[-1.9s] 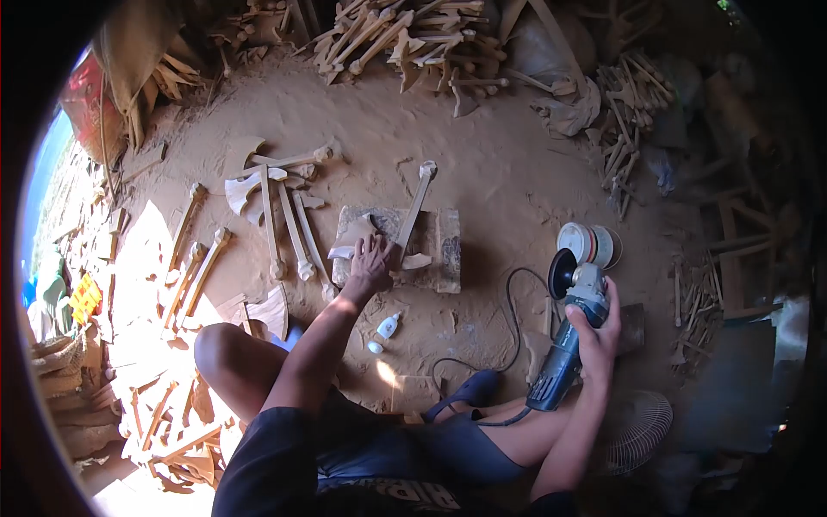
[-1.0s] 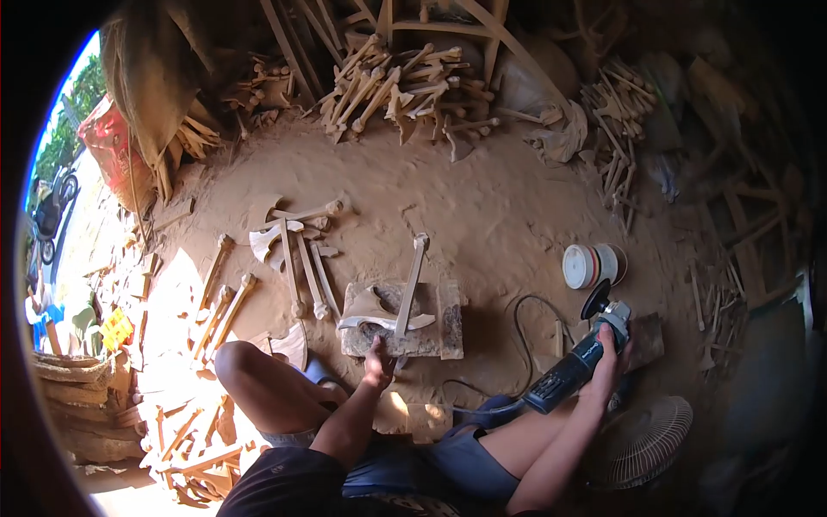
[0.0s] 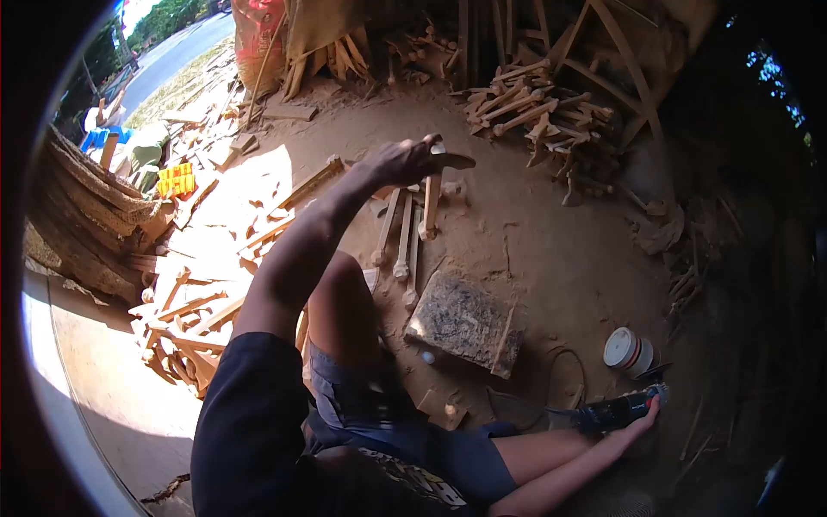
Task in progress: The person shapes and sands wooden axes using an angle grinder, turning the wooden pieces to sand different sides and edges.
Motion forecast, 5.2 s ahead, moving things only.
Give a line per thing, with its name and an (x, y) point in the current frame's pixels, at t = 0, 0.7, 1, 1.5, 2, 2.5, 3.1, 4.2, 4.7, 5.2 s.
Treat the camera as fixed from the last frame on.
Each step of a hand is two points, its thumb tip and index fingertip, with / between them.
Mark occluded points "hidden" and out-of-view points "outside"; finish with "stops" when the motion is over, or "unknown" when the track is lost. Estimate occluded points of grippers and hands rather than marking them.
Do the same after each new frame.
angle grinder: (620, 410) hidden hidden hidden hidden (594, 374) (607, 391) (492, 328) (492, 322) (488, 323)
wooden axe: (437, 160) (215, 276) stops
wooden axe: hidden (271, 339) (271, 339) (271, 339) (244, 360) (221, 335) stops
wooden axe: (333, 308) (333, 308) (333, 308) (333, 308) (333, 308) (333, 308) (337, 255) (423, 299) stops
left hand: (436, 168)/(432, 147) (243, 335)/(237, 325) (287, 364)/(283, 361) (277, 382)/(295, 378) (234, 383)/(241, 381) (285, 297)/(282, 306) (327, 275)/(328, 256) (444, 308)/(442, 304) stops

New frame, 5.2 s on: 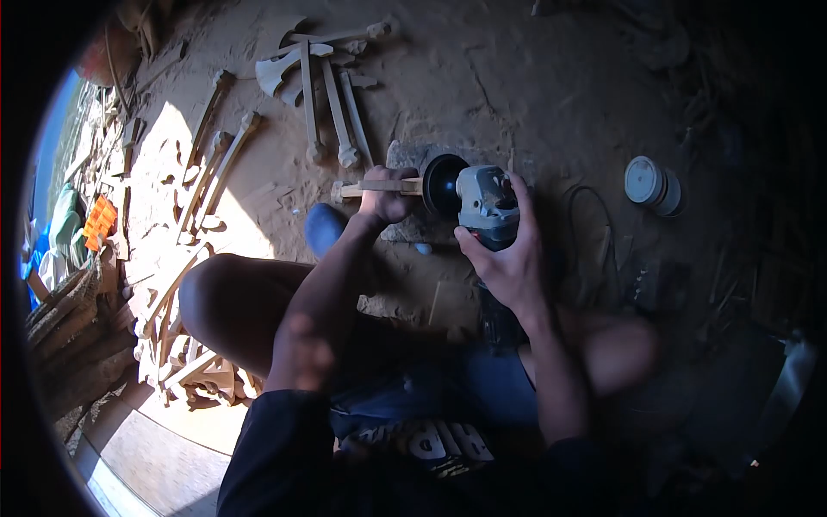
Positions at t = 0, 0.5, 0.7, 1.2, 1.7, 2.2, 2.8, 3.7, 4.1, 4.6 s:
angle grinder: (488, 226) (497, 225) (498, 230) (499, 222) (563, 230) (618, 240) (491, 234) (470, 194) (474, 227) (476, 173)
wooden axe: (385, 187) (389, 182) (390, 184) (389, 183) (410, 176) (441, 237) (433, 258) (434, 263) (434, 252) (435, 238)
left hand: (419, 190)/(413, 185) (417, 189)/(411, 185) (417, 191)/(410, 186) (416, 190)/(410, 185) (400, 181)/(402, 168) (459, 213)/(450, 208) (450, 235)/(444, 214) (453, 233)/(443, 218) (452, 232)/(444, 215) (448, 237)/(439, 222)
right hand: (465, 232)/(514, 173) (470, 230)/(515, 176) (470, 236)/(517, 182) (471, 227)/(522, 168) (552, 224)/(584, 186) (623, 227)/(649, 200) (466, 258)/(517, 191) (449, 221)/(494, 149) (454, 254)/(498, 183) (456, 193)/(502, 125)

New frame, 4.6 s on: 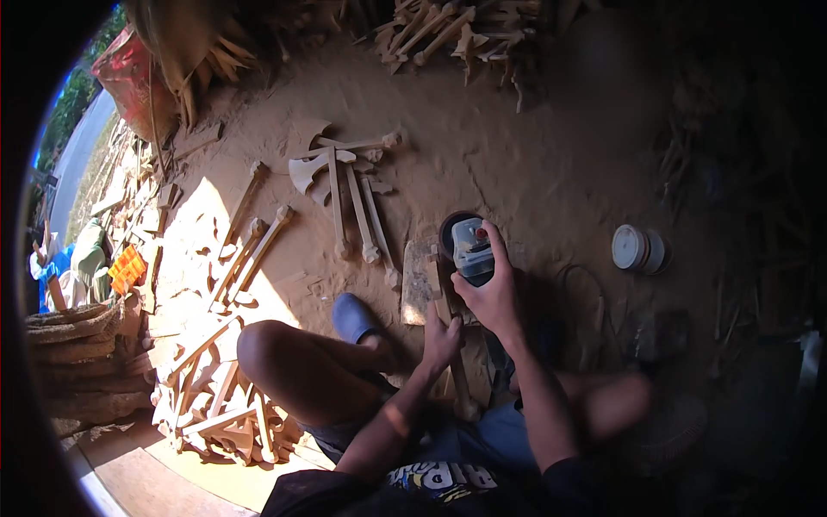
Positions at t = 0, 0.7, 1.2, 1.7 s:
angle grinder: (473, 261) (629, 287) (619, 292) (538, 295)
wooden axe: (446, 317) (423, 200) (441, 224) (357, 234)
left hand: (457, 315)/(448, 304) (423, 231)/(430, 211) (453, 234)/(430, 214) (361, 209)/(370, 220)
right hand: (460, 276)/(489, 224) (633, 273)/(667, 247) (609, 284)/(646, 250) (519, 306)/(555, 254)

